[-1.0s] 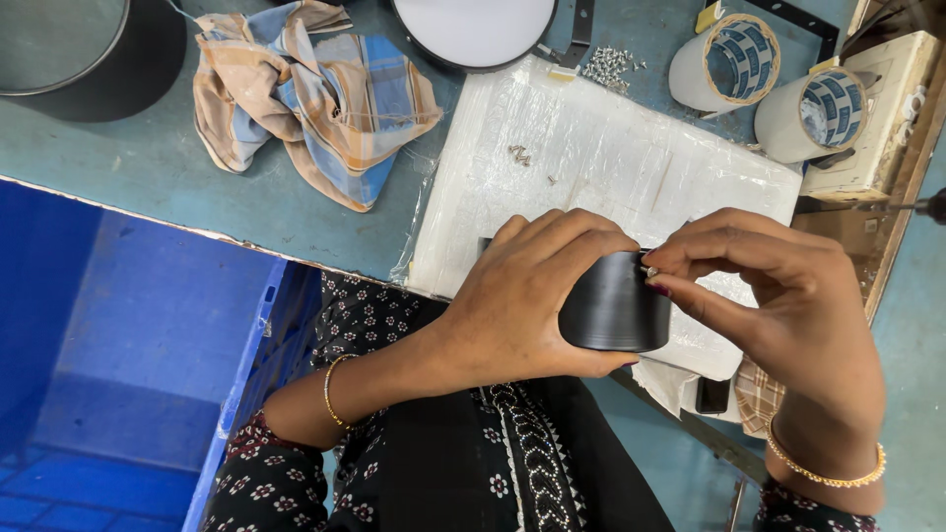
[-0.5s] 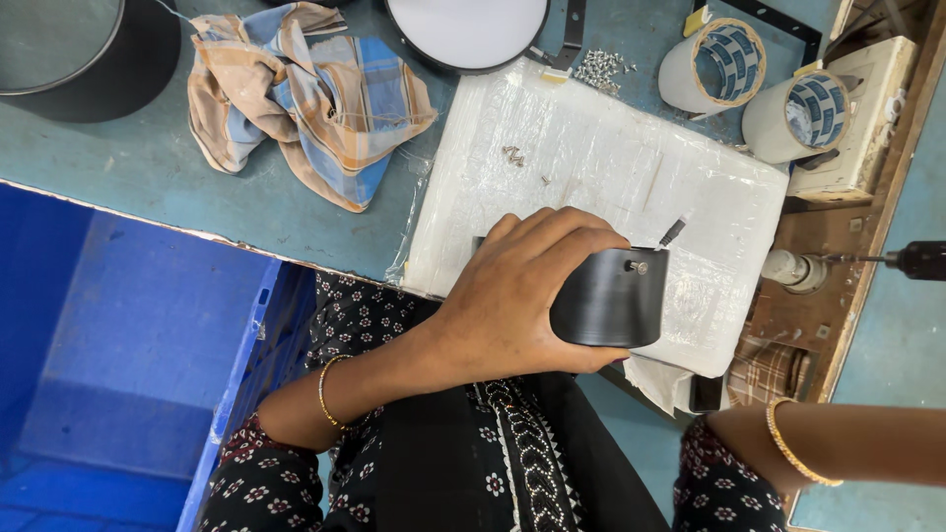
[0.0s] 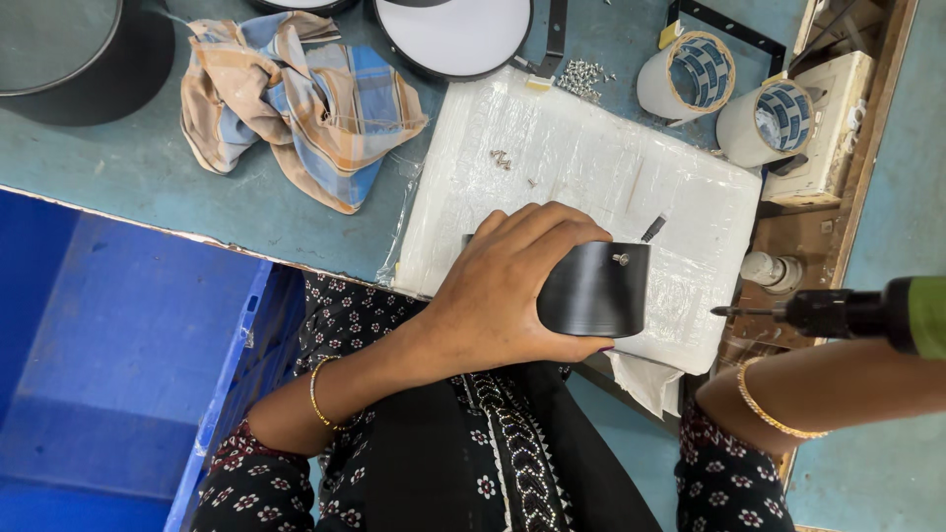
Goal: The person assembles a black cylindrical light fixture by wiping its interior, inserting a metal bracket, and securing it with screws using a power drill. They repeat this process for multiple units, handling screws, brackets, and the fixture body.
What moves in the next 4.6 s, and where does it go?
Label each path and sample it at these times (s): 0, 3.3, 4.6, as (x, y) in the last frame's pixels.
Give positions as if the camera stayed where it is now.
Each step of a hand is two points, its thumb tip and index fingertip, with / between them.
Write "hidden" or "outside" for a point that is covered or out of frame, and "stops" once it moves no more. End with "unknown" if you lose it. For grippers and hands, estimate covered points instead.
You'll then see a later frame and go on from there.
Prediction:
black cylindrical light fixture with white diffuser: (591, 290) (580, 221) (576, 292)
green and black power screwdriver: (905, 315) (890, 197) (880, 237)
small silver screw: (622, 259) (555, 129) hidden
left hand: (602, 346)/(601, 245) (572, 229)/(554, 127) (574, 360)/(580, 231)
right hand: (827, 271)/(941, 208) (887, 308)/outside (539, 326)/(596, 234)

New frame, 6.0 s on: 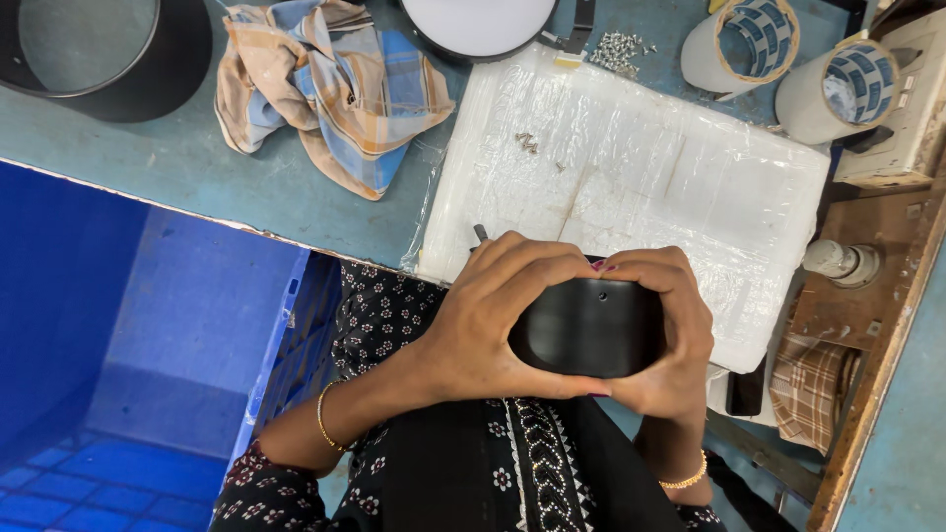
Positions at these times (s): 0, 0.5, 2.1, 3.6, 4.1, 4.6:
black cylindrical light fixture with white diffuser: (587, 327) (592, 318) (600, 319) (624, 314) (630, 315) (634, 319)
green and black power screwdriver: outside outside hidden hidden hidden (867, 341)
small silver screw: (559, 167) (568, 166) (634, 287) (653, 284) stops
left hand: (596, 393)/(585, 269) (601, 386)/(591, 267) (628, 390)/(625, 263) (642, 382)/(637, 261) (649, 382)/(643, 257) (653, 382)/(646, 260)
right hand: (565, 364)/(611, 274) (580, 178)/(583, 160) (645, 296)/(661, 290) unknown

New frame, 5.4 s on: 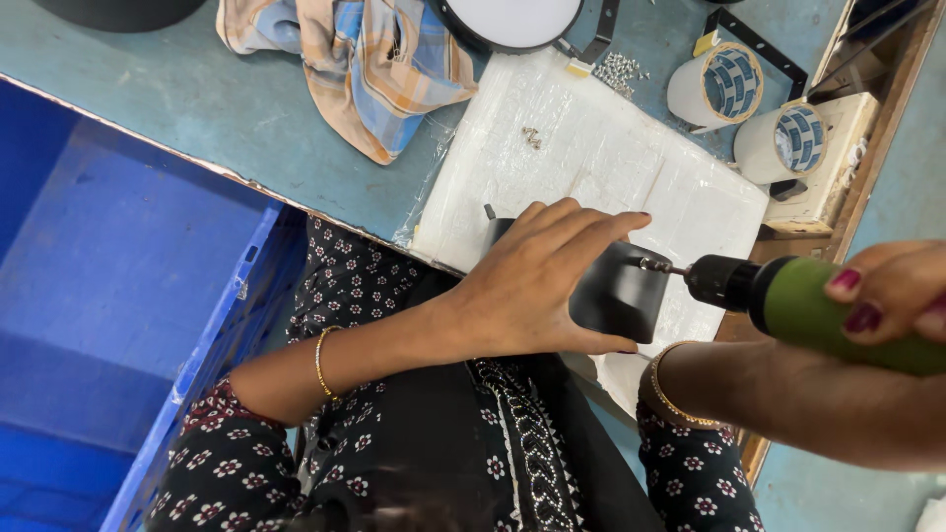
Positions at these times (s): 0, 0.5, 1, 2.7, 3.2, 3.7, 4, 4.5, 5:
black cylindrical light fixture with white diffuser: (612, 293) (619, 292) (603, 245) (819, 350) hidden hidden hidden hidden hidden
green and black power screwdriver: (791, 299) (831, 288) hidden outside stops
small silver screw: (645, 263) (652, 260) (590, 154) hidden hidden hidden hidden hidden hidden
black hollow cylindrical housing: hidden hidden outside outside outside (621, 167) (583, 233) (577, 229) (574, 224)
round LED module with white face and ribbed black back: (511, 15) (511, 15) (511, 15) (511, 15) (511, 15) (511, 15) (511, 15) outside outside
left hand: (629, 354)/(639, 225) (611, 333)/(642, 239) (578, 241)/(580, 147) outside outside (494, 157)/(511, 108) (497, 135)/(485, 52) (458, 25)/outside outside
right hand: outside/(905, 321) outside/(927, 289) unknown

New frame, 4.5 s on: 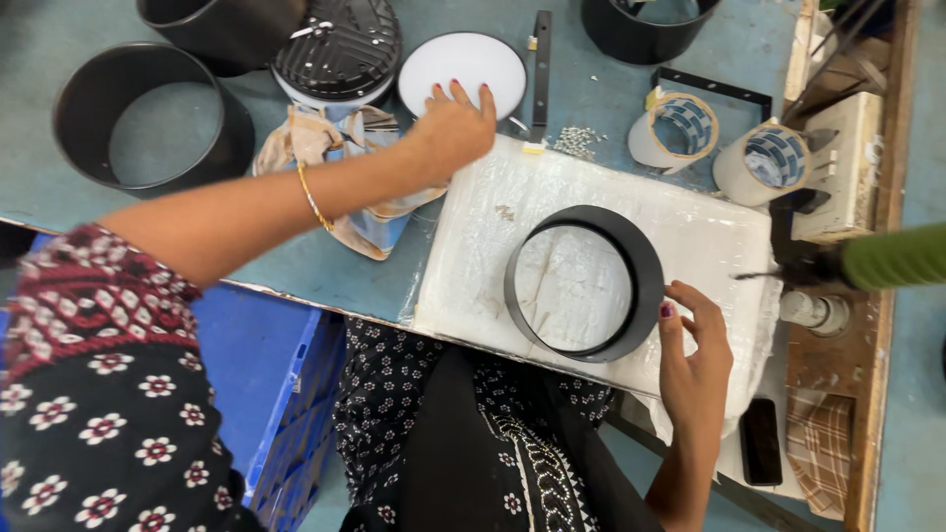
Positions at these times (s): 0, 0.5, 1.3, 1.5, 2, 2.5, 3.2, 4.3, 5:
black hollow cylindrical housing: (584, 284) (579, 280) (586, 284) (593, 285) (593, 285) (593, 285) (577, 280) (557, 271) (558, 275)
round LED module with white face and ribbed black back: (461, 80) (423, 11) (579, 286) (582, 293) (585, 297) (586, 297) (570, 284) (551, 278) (553, 280)
blue and beige plaid cloth: (340, 155) (340, 155) (340, 155) (340, 155) (340, 155) (340, 155) (340, 155) (632, 257) (592, 244)
left hand: (454, 132)/(483, 78) outside (525, 247)/(540, 244) (532, 247)/(536, 242) (532, 254)/(543, 227) (530, 257)/(540, 229) (521, 248)/(538, 217) (536, 258)/(532, 200) (502, 267)/(498, 215)
right hand: (670, 307)/(672, 289) (682, 323)/(681, 306) (558, 208)/(570, 201) (561, 221)/(569, 214) (554, 258)/(556, 232) (539, 328)/(551, 253) (602, 315)/(616, 285) (607, 282)/(657, 233) (588, 270)/(598, 249)

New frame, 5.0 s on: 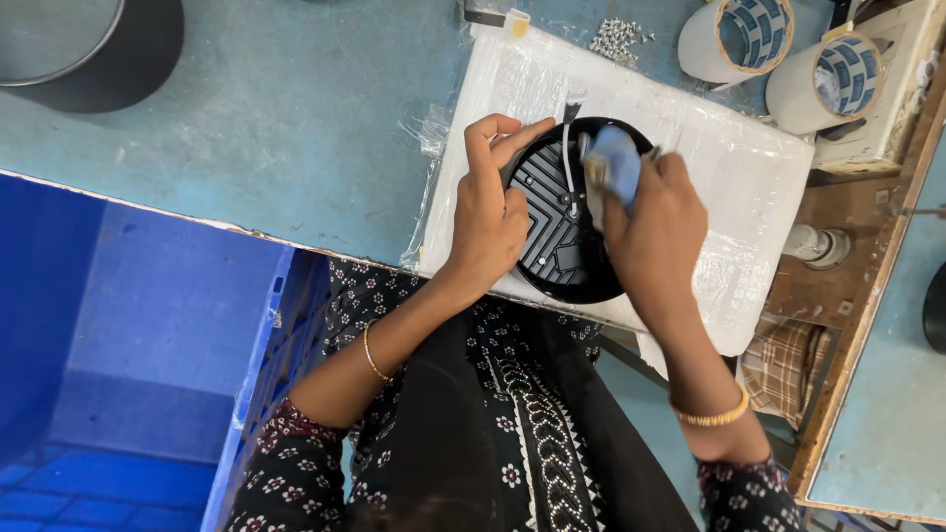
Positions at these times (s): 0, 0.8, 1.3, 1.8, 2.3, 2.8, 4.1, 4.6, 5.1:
blue and beige plaid cloth: (613, 170) (592, 227) (569, 228) (599, 176) (550, 250) (563, 241) (554, 261) (579, 221) (556, 172)
left hand: (508, 193)/(510, 131) (511, 195)/(507, 147) (513, 193)/(509, 144) (511, 194)/(509, 145) (512, 187)/(507, 142) (511, 183)/(504, 141) (512, 177)/(505, 138) (508, 178)/(501, 138) (544, 230)/(463, 135)
right hand: (604, 200)/(618, 175) (612, 246)/(603, 212) (576, 236)/(584, 211) (580, 220)/(600, 201) (569, 242)/(573, 207) (571, 266)/(580, 237) (573, 258)/(576, 223) (588, 238)/(596, 197) (556, 169)/(576, 96)

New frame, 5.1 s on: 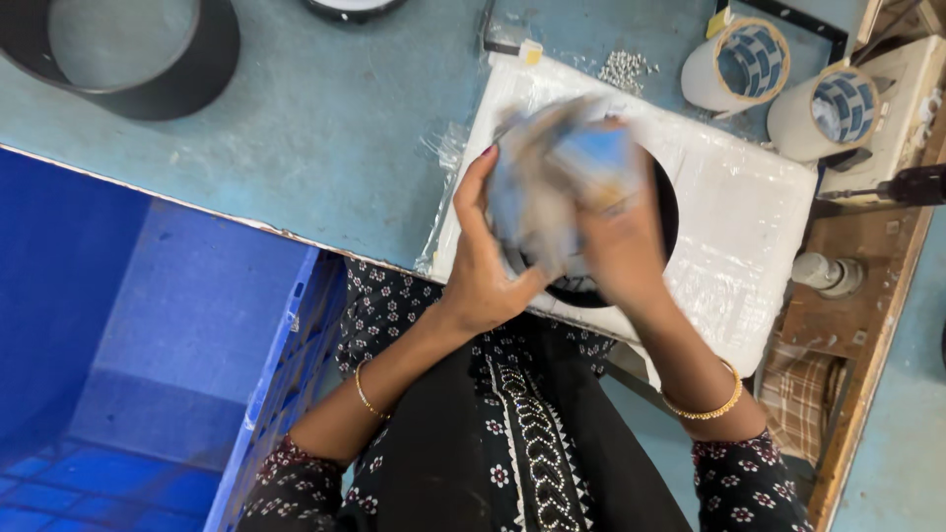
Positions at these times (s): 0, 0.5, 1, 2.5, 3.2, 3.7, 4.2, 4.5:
blue and beige plaid cloth: (559, 177) (380, 82) (355, 114) stops
black metal mounting bracket: (489, 27) (489, 27) outside (619, 207) (599, 213) (601, 215) (595, 211) (603, 209)
left hand: (552, 243)/(479, 152) (392, 140)/(355, 47) (539, 3)/outside (562, 293)/(562, 288) (624, 141)/(618, 111) (640, 145)/(628, 144) (631, 142)/(633, 115) (567, 181)/(568, 139)
right hand: (564, 185)/(585, 120) (728, 181)/(737, 159) (778, 258)/(800, 244) (621, 254)/(614, 260) (595, 264)/(590, 249) (586, 280)/(611, 263) (584, 275)/(592, 277) (592, 264)/(599, 281)

